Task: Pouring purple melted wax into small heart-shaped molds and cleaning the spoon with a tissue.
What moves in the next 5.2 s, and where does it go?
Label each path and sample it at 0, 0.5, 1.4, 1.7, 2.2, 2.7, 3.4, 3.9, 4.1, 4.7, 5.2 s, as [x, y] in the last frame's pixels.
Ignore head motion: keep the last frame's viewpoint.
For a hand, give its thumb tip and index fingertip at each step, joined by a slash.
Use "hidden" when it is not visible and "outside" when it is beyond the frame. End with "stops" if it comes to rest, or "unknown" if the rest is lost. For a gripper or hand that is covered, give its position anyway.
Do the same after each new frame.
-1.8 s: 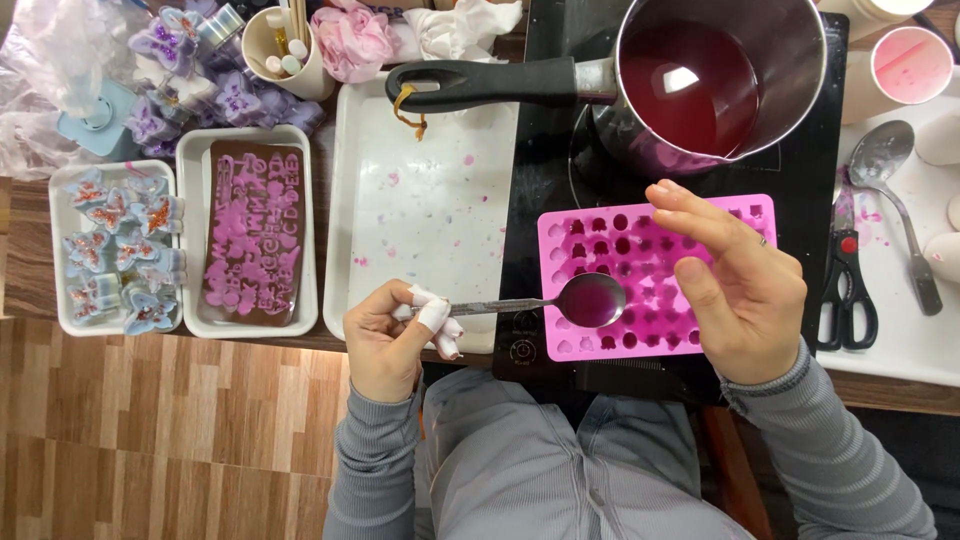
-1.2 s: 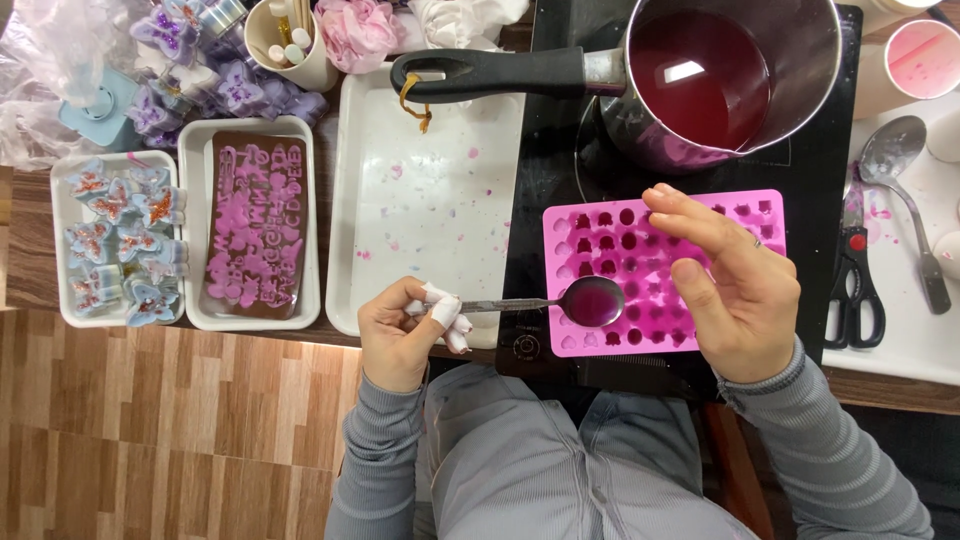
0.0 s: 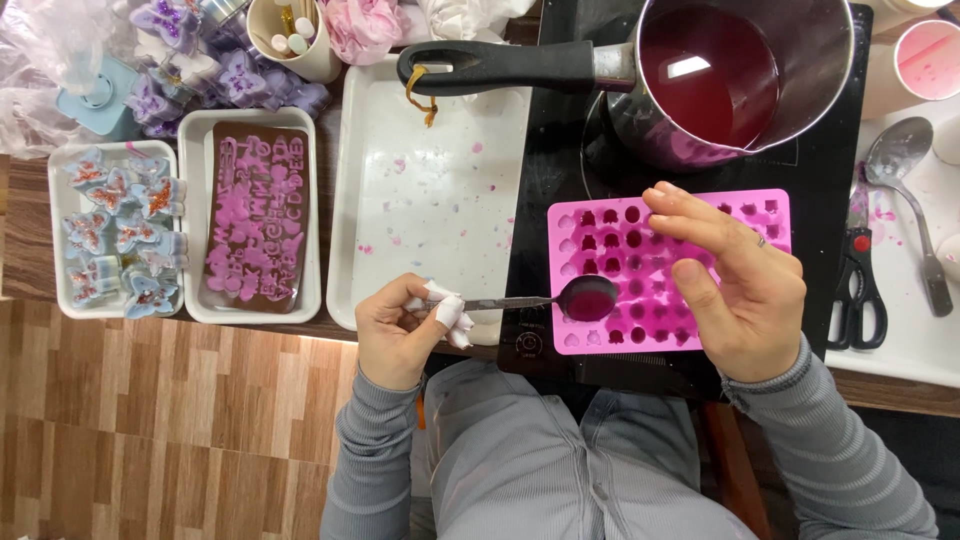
small metal spoon: [546, 300] [545, 300] [541, 297] [541, 299] [541, 300] [541, 307] [542, 319] [541, 323] [541, 324] [542, 330] [534, 307]
left hand: [450, 301]/[452, 301] [450, 300]/[452, 302] [441, 297]/[441, 298] [443, 299]/[443, 299] [445, 303]/[447, 303] [445, 303]/[445, 304] [457, 320]/[455, 318] [460, 326]/[458, 323] [459, 329]/[459, 324] [461, 341]/[459, 333] [444, 314]/[444, 311]

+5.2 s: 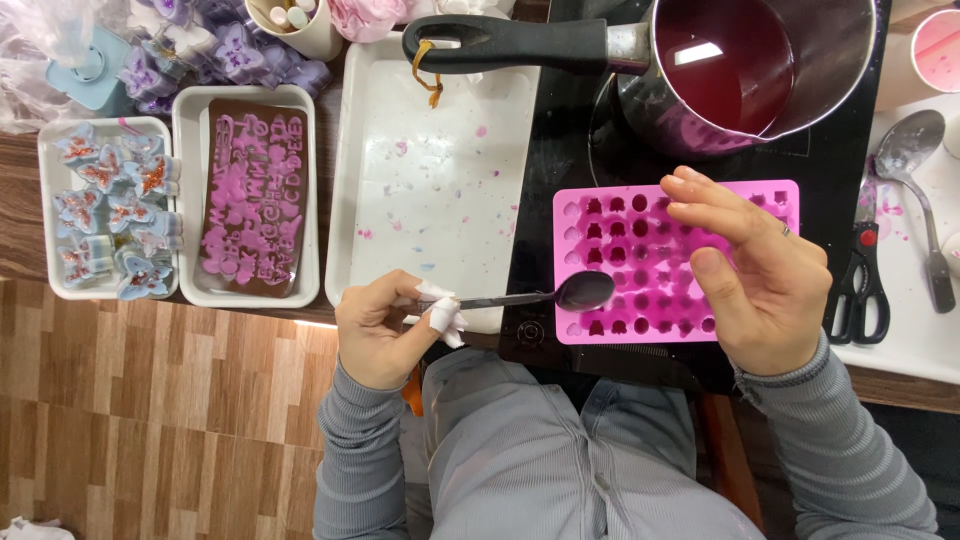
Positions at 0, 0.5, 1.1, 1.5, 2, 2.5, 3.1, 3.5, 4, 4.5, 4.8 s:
small metal spoon: [540, 297] [542, 302] [591, 298] [611, 314] [640, 334] [632, 335] [637, 322] [625, 333] [630, 342] [637, 335] [625, 346]
left hand: [448, 303]/[448, 300] [467, 317]/[463, 314] [587, 378]/[570, 361] [629, 387]/[605, 341] [579, 334]/[561, 306] [566, 320]/[540, 296] [564, 322]/[536, 299] [561, 320]/[535, 299] [570, 319]/[546, 295] stops
right hand: [695, 245]/[682, 205] [696, 247]/[685, 206] [590, 362]/[590, 316] [629, 338]/[644, 316] [659, 345]/[666, 335] [647, 346]/[653, 333] [659, 331]/[665, 320] [641, 346]/[647, 330] [651, 352]/[658, 337] [657, 348]/[670, 335] [643, 358]/[655, 342]

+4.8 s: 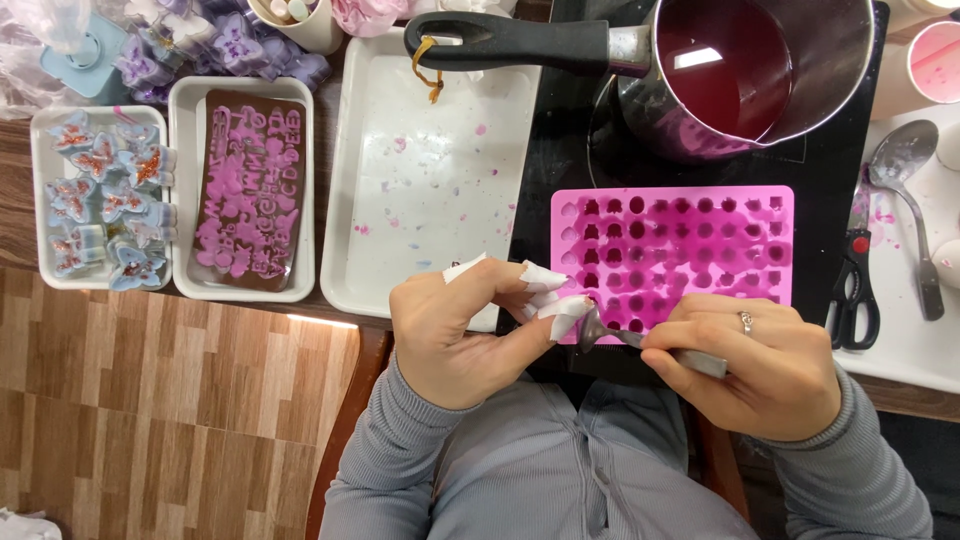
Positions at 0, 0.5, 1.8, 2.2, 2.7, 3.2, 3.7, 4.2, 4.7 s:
small metal spoon: [627, 337] [631, 321] [628, 319] [628, 319] [624, 320] [629, 319] [631, 317] [638, 328] [620, 335]
left hand: [572, 304]/[546, 280] [568, 302]/[547, 277] [565, 303]/[543, 279] [566, 300]/[540, 278] [566, 297]/[539, 275] [559, 299]/[536, 275] [560, 299]/[534, 278] [559, 298]/[533, 277] [550, 296]/[527, 272]
right hand: [644, 349]/[657, 333] [649, 335]/[666, 319] [640, 334]/[654, 318] [650, 322]/[659, 315] [652, 323]/[653, 311] [657, 326]/[658, 312] [654, 322]/[658, 311] [664, 335]/[672, 322] [630, 354]/[647, 332]

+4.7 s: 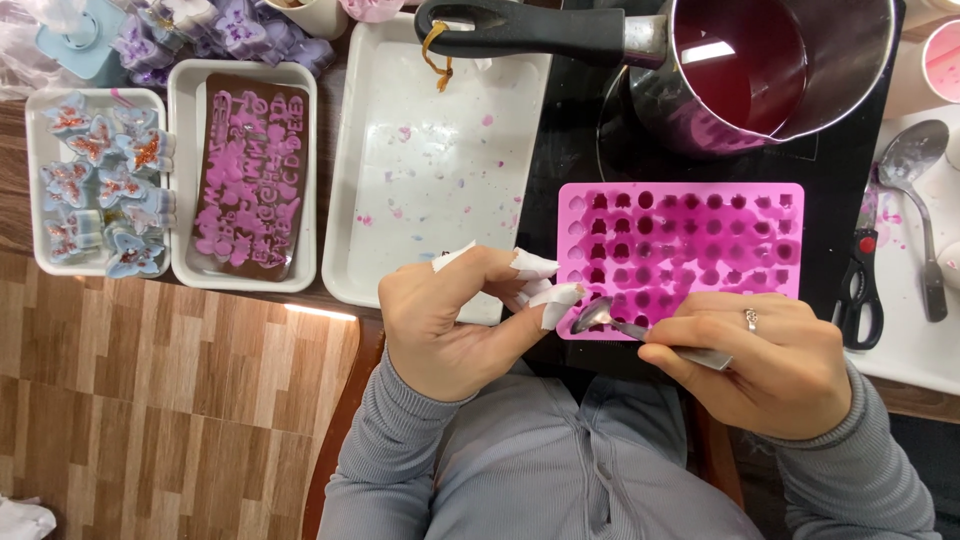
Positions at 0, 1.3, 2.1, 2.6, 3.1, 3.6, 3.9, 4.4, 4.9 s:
small metal spoon: [630, 330] [684, 306] [599, 210] [681, 70] [703, 3] [703, 44] [711, 50] [702, 55] [686, 54]
left hand: [561, 290]/[538, 265] [639, 315]/[644, 278] [505, 167]/[526, 172] [529, 63]/[568, 71] outside/[642, 2] [660, 33]/[660, 34] [647, 41]/[652, 47] [600, 60]/[609, 65] [578, 60]/[588, 62]
right hand: [640, 350]/[658, 327] [634, 306]/[664, 284] [871, 217]/[856, 201] outside/[946, 157] outside/[952, 109] outside/[940, 116] [954, 100]/[929, 116] [952, 104]/[925, 118] [938, 110]/[906, 128]

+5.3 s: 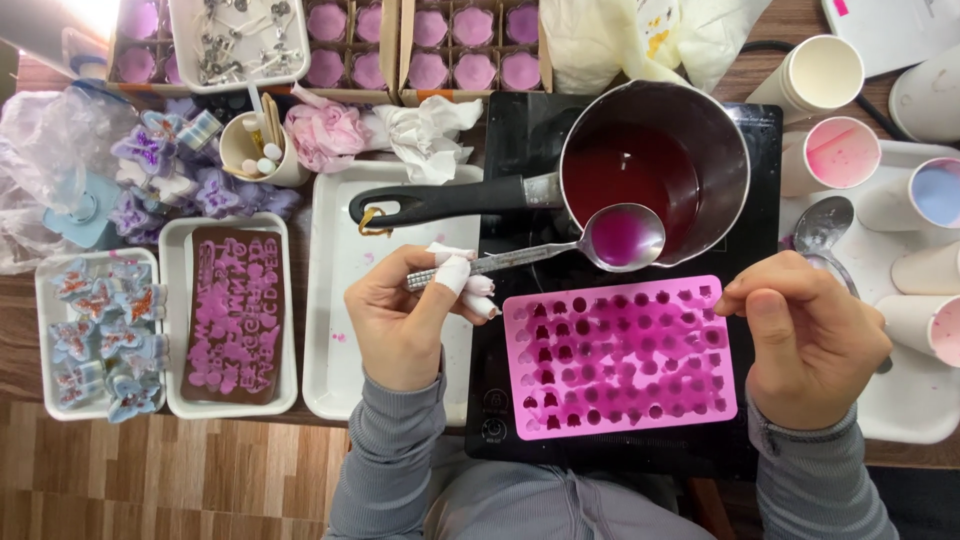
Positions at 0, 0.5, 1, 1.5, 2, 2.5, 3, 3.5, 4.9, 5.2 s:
small metal spoon: [555, 249] [505, 354] [487, 371] [486, 359] [485, 356] [485, 359] [483, 355] [481, 361] [475, 344] [473, 340]
left hand: [454, 263]/[464, 258] [407, 359]/[415, 352] [405, 373]/[411, 367] [412, 360]/[419, 356] [411, 357]/[417, 355] [412, 359]/[418, 356] [408, 356]/[415, 354] [406, 360]/[412, 357] [400, 348]/[407, 344] [401, 347]/[405, 343]
right hand: [762, 278]/[742, 288] [711, 329]/[696, 337] [683, 354]/[670, 364] [681, 358]/[670, 362] [679, 358]/[669, 366] [681, 360]/[671, 366] [683, 359]/[673, 364] [685, 359]/[674, 360] [664, 364]/[659, 367] [663, 364]/[657, 367]

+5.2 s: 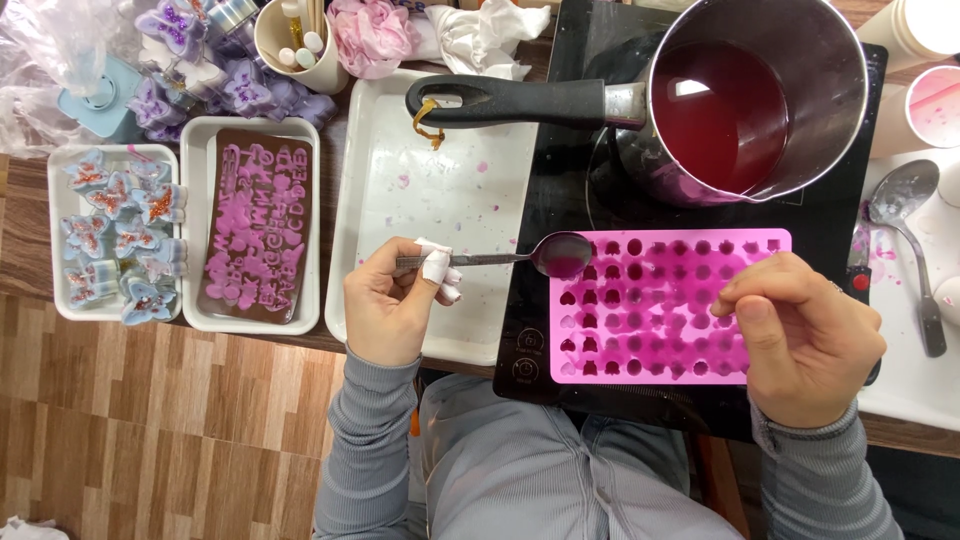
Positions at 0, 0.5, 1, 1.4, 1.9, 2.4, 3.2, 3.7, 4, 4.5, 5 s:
small metal spoon: [519, 258] [518, 259] [516, 262] [516, 263] [518, 263] [517, 255] [598, 161] [671, 113] [678, 115] [690, 119] [680, 126]
left hand: [440, 256]/[444, 254] [441, 260]/[446, 258] [442, 265]/[445, 260] [441, 265]/[443, 262] [444, 269]/[446, 263] [433, 259]/[440, 259] [500, 174]/[497, 178] [622, 121]/[609, 124] [645, 121]/[630, 124] [610, 127]/[605, 133] [588, 136]/[584, 140]
right hand: [745, 287]/[733, 293] [747, 286]/[735, 285] [751, 287]/[739, 286] [754, 287]/[740, 285] [755, 288]/[741, 286] [758, 287]/[743, 288] [842, 256]/[812, 265] [883, 206]/[851, 216] [886, 194]/[854, 206] [888, 205]/[856, 215] [836, 202]/[813, 211]

